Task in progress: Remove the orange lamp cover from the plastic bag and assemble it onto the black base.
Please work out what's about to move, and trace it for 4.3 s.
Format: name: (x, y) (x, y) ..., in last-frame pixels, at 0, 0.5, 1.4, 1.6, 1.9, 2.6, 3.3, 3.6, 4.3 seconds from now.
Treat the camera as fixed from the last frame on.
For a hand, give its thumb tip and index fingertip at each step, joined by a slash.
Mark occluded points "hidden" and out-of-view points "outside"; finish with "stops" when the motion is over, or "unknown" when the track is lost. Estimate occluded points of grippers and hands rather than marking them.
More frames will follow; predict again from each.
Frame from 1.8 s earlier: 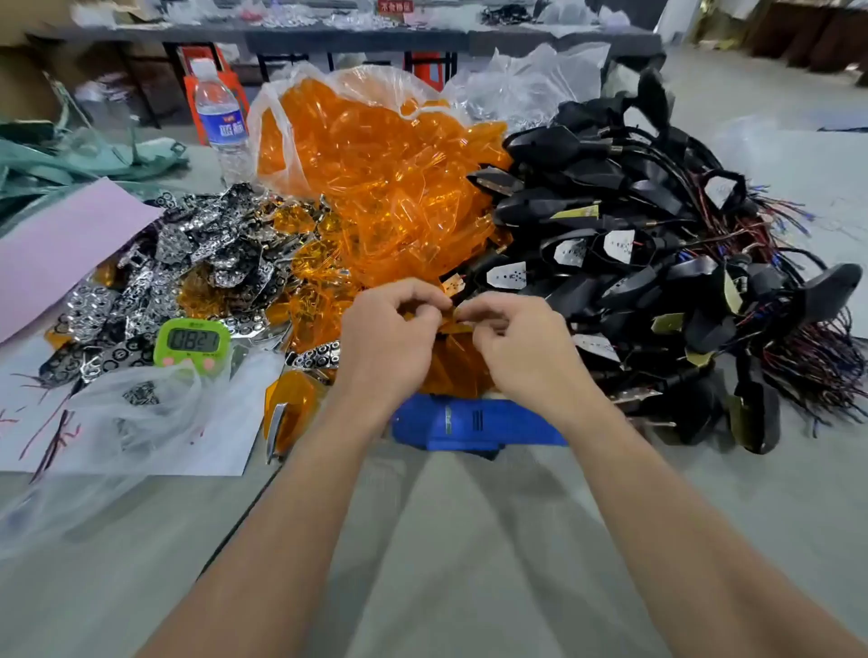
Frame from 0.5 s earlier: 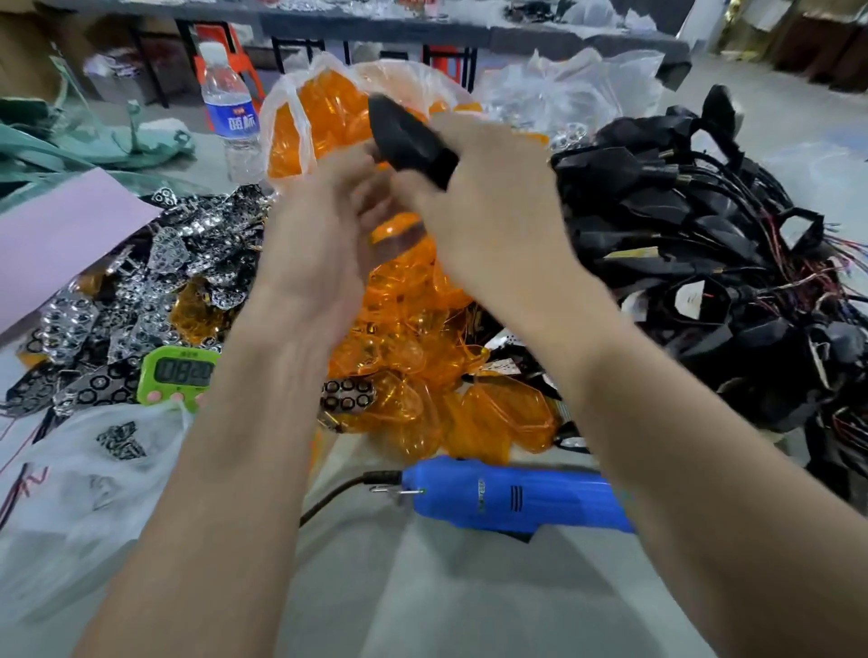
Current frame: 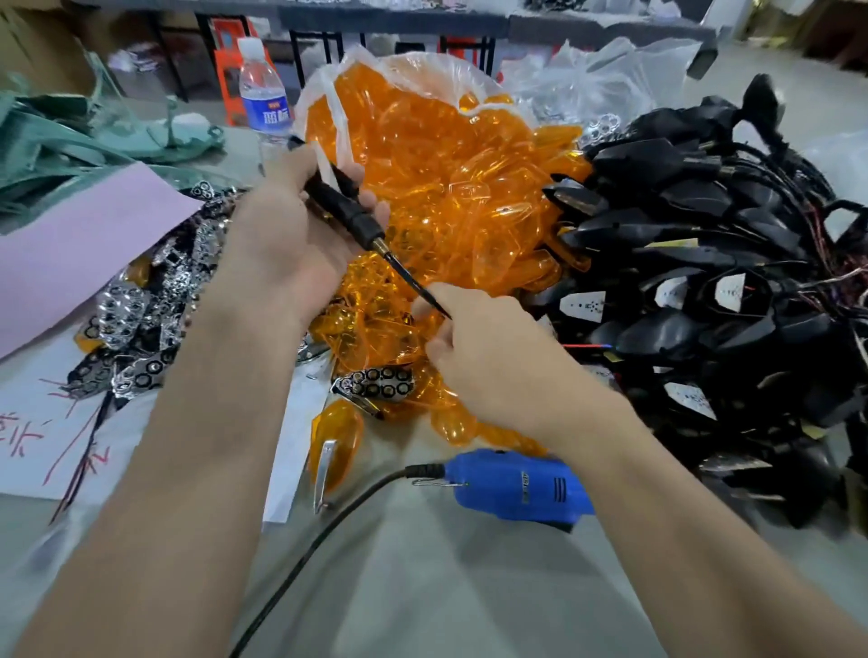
black lamp base with LED board and cable: hidden (320, 287) (337, 300) (326, 296) (341, 300) (288, 339) stops
orange lamp cover: hidden hidden hidden hidden hidden (472, 288) (360, 293) (359, 297) (378, 304)

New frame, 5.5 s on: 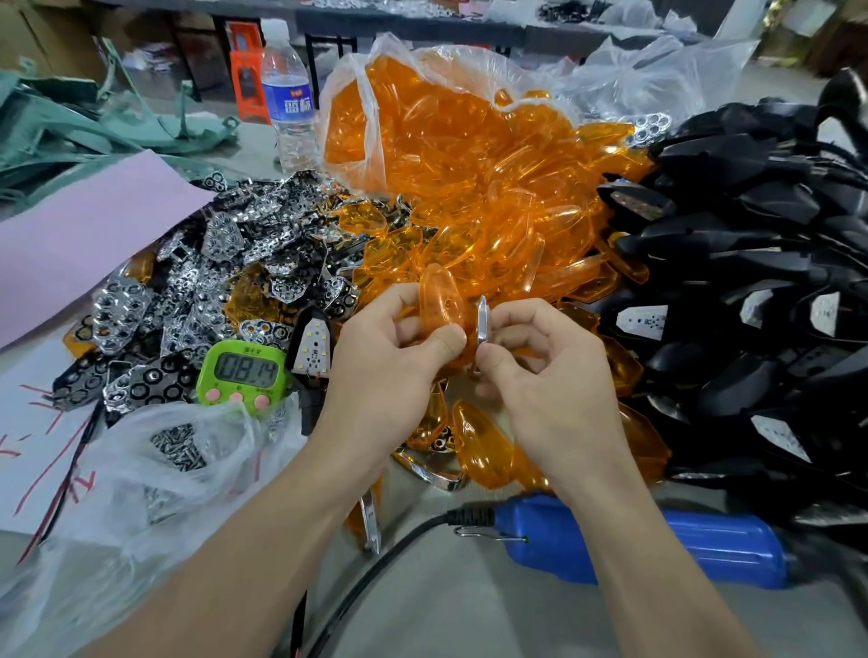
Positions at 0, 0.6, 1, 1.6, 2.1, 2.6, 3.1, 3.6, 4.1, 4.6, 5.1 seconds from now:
orange lamp cover: (441, 309) (437, 318) (443, 329) (445, 341) (433, 335) (447, 305) (422, 316) (431, 316) (439, 324) stops
narrow chrome trim strip: (483, 320) (467, 332) (471, 344) (473, 354) (455, 364) (458, 344) (445, 343) (464, 330) (474, 336) (456, 334) (461, 334)
left hand: (459, 331)/(462, 302) (455, 336)/(468, 317) (449, 344)/(469, 326) (470, 336)/(475, 339) (451, 340)/(452, 336) (453, 323)/(454, 311) (427, 314)/(433, 291) (448, 307)/(429, 312) (479, 328)/(440, 319) (494, 346)/(454, 305) (473, 334)/(460, 304)
right hand: (477, 344)/(479, 328) (471, 343)/(449, 329) (478, 353)/(462, 335) (482, 364)/(465, 344) (460, 353)/(452, 348) (459, 343)/(468, 325) (442, 348)/(471, 334) (471, 328)/(492, 329) (497, 347)/(493, 318) (483, 346)/(484, 310) (490, 348)/(483, 326)

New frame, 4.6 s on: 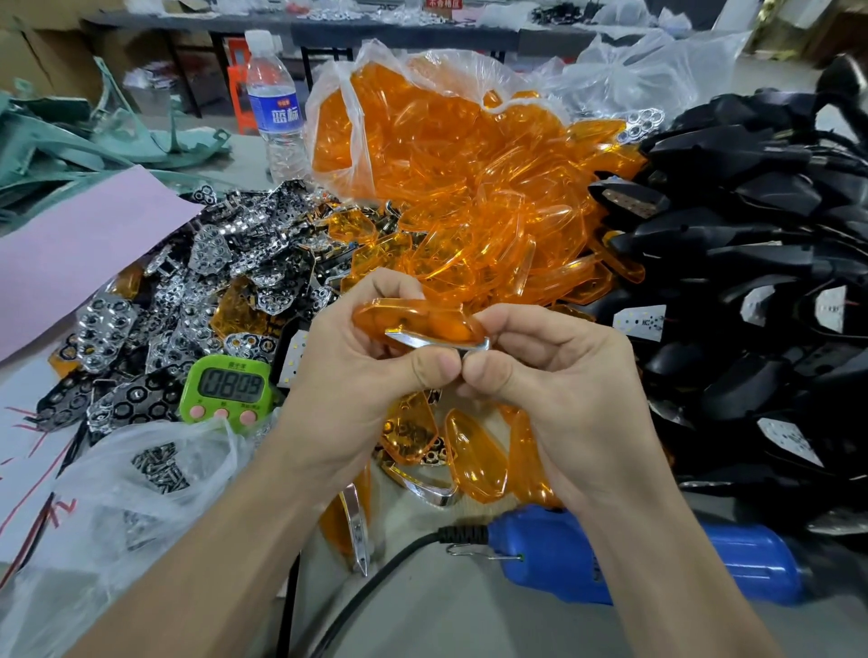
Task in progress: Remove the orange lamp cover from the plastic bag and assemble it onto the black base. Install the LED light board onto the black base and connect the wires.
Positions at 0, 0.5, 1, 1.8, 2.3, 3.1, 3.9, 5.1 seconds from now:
black lamp base with LED board and cable: (289, 360) (289, 360) (289, 360) (313, 336) (320, 293) (241, 313) (289, 306) (408, 323)
orange lamp cover: (418, 323) (423, 326) (419, 358) hidden hidden hidden hidden hidden
narrow chrome trim strip: (437, 342) (445, 341) (438, 374) hidden hidden hidden hidden hidden
left hand: (475, 354)/(435, 311) (457, 341)/(444, 309) (428, 328)/(452, 346) (331, 313)/(330, 293) (334, 278)/(363, 276) (259, 276)/(287, 272) (306, 304)/(325, 287) (410, 314)/(453, 286)
right hand: (466, 354)/(466, 316) (475, 356)/(468, 332) (425, 393)/(424, 328) (354, 352)/(365, 290) (398, 335)/(399, 327) (355, 415)/(374, 389) (346, 304)/(327, 315) (500, 362)/(485, 360)

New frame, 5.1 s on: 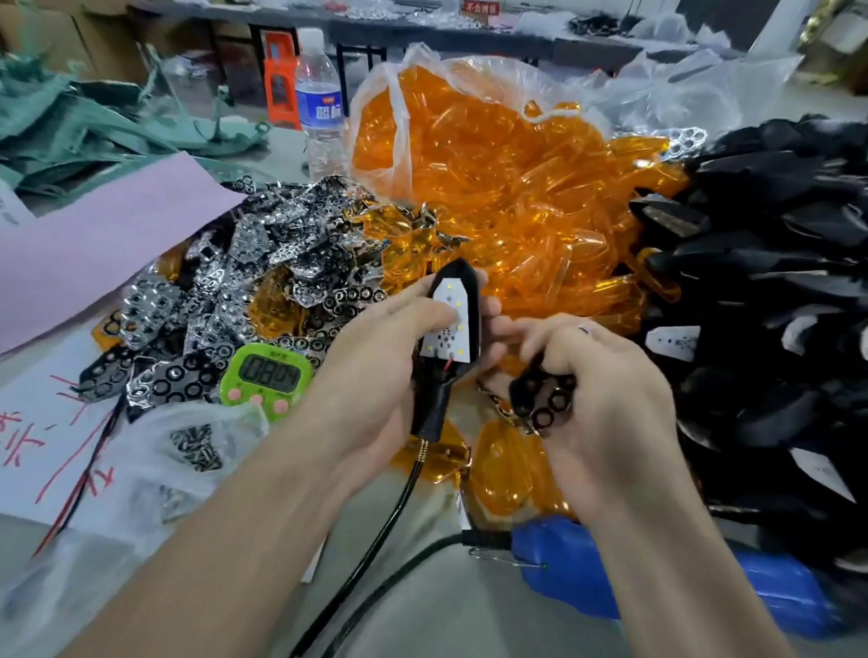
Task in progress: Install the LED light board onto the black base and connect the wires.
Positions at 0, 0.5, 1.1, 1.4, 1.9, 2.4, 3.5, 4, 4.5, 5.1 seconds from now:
black lamp base with LED board and cable: (450, 326) (494, 335) (483, 342) (501, 351) (511, 361) (511, 361) (527, 380) (528, 375) (529, 378) (518, 386)
perforated chrome reflector plate: (547, 391) (546, 375) (585, 361) (586, 362) (596, 362) (602, 362) (630, 349) (630, 343) (628, 345) (611, 366)
left hand: (448, 317)/(494, 292) (494, 336)/(526, 314) (475, 330)/(508, 324) (508, 345)/(538, 319) (516, 354)/(546, 310) (526, 358)/(556, 367) (542, 378)/(565, 387) (545, 369)/(563, 404) (545, 371)/(556, 420) (531, 364)/(554, 395)
right hand: (535, 371)/(523, 367) (488, 337)/(481, 335) (524, 321)/(514, 317) (515, 333)/(509, 326) (523, 341)/(524, 345) (524, 341)/(529, 350) (555, 323)/(553, 353) (556, 312)/(557, 361) (552, 314)/(556, 363) (541, 346)/(539, 361)

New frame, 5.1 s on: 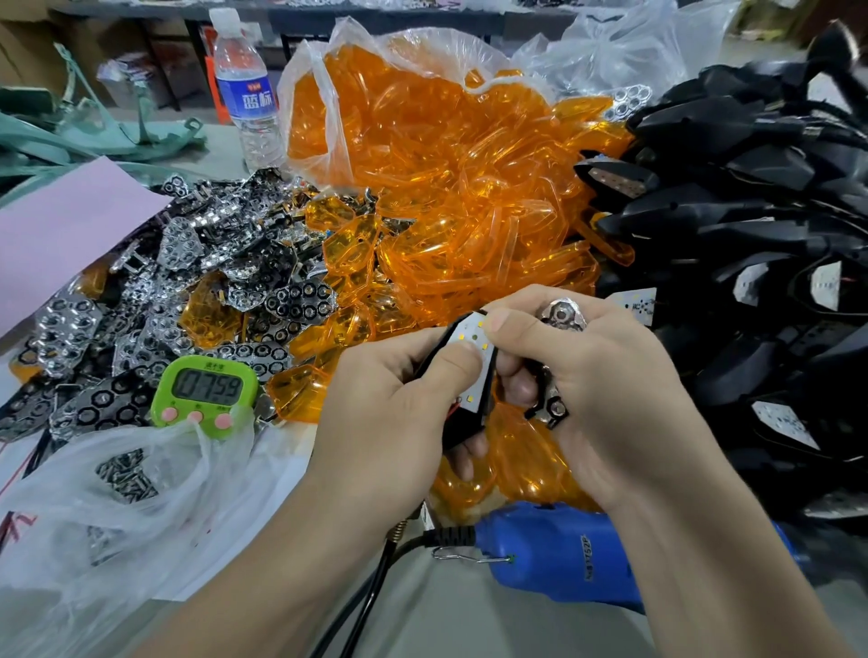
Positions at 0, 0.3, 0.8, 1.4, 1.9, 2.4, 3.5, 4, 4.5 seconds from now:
black lamp base with LED board and cable: (464, 372) (468, 373) (467, 373) (482, 383) (484, 371) (490, 375) (508, 362) (517, 353) (514, 360)
perforated chrome reflector plate: (557, 339) (561, 337) (563, 324) (589, 312) (609, 304) (599, 310) (631, 293) (636, 279) (636, 287)
left hand: (475, 346)/(502, 378) (477, 349)/(507, 381) (479, 346)/(505, 383) (474, 429)/(538, 382) (485, 402)/(548, 354) (498, 392)/(549, 366) (520, 359)/(520, 363) (521, 333)/(545, 420) (519, 368)/(528, 422)
right hand: (486, 327)/(482, 342) (488, 312)/(497, 354) (479, 313)/(486, 344) (488, 320)/(509, 342) (504, 303)/(516, 325) (499, 315)/(515, 339) (522, 294)/(533, 312) (526, 278)/(533, 302) (519, 291)/(532, 291)

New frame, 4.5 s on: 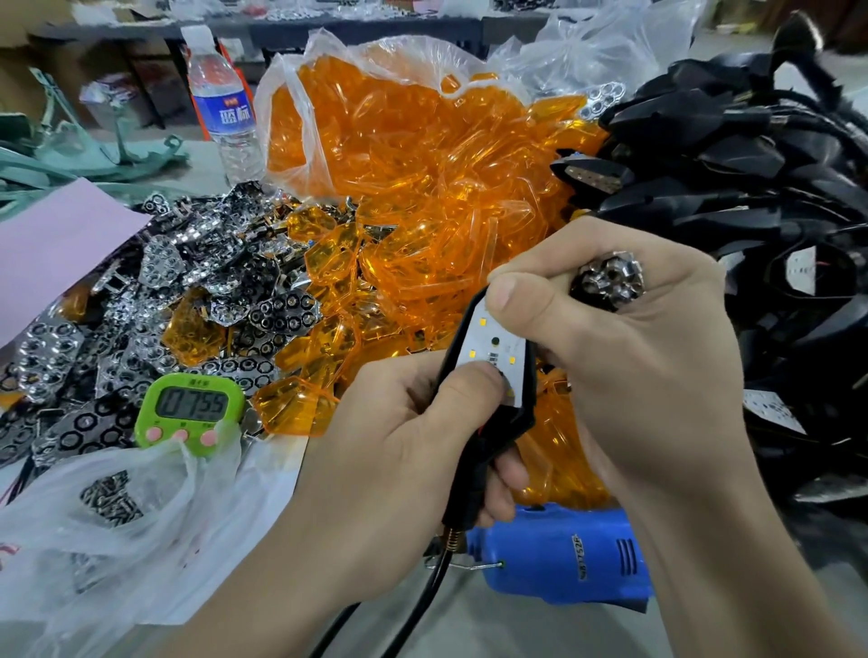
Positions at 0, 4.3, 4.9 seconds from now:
black lamp base with LED board and cable: (492, 361) (472, 362) (468, 353)
left hand: (497, 369)/(510, 422) (472, 362)/(498, 376) (472, 369)/(496, 355)

